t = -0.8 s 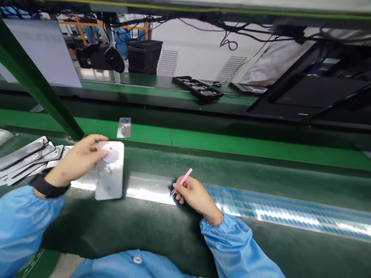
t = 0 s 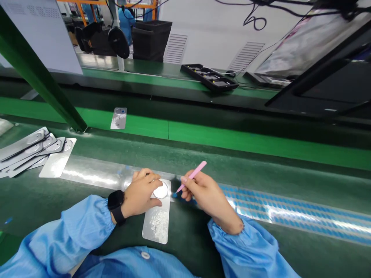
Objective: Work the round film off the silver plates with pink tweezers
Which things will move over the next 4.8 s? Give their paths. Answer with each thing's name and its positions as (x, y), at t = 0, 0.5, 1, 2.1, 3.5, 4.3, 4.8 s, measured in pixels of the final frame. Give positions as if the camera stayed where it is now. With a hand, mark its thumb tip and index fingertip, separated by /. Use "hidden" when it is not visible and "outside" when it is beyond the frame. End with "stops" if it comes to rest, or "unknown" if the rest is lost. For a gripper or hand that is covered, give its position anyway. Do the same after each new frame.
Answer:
pink tweezers: (191, 176) (177, 172) (176, 174) (180, 172) (179, 172) (189, 169) (167, 176)
silver plate: (157, 211) (158, 214) (157, 214) (151, 213) (147, 210) (154, 132) (144, 121)
small round blue film: (174, 195) (165, 190) (164, 191) hidden hidden (160, 120) hidden
left hand: (161, 207)/(162, 188) (161, 207)/(162, 189) (161, 205)/(162, 189) (159, 203)/(163, 193) (157, 202)/(163, 192) (154, 119)/(159, 116) (20, 153)/(8, 138)
right hand: (176, 176)/(181, 184) (166, 175)/(170, 181) (166, 175)/(170, 182) (168, 173)/(172, 177) (168, 173)/(172, 177) (183, 167)/(182, 173) (153, 179)/(156, 185)

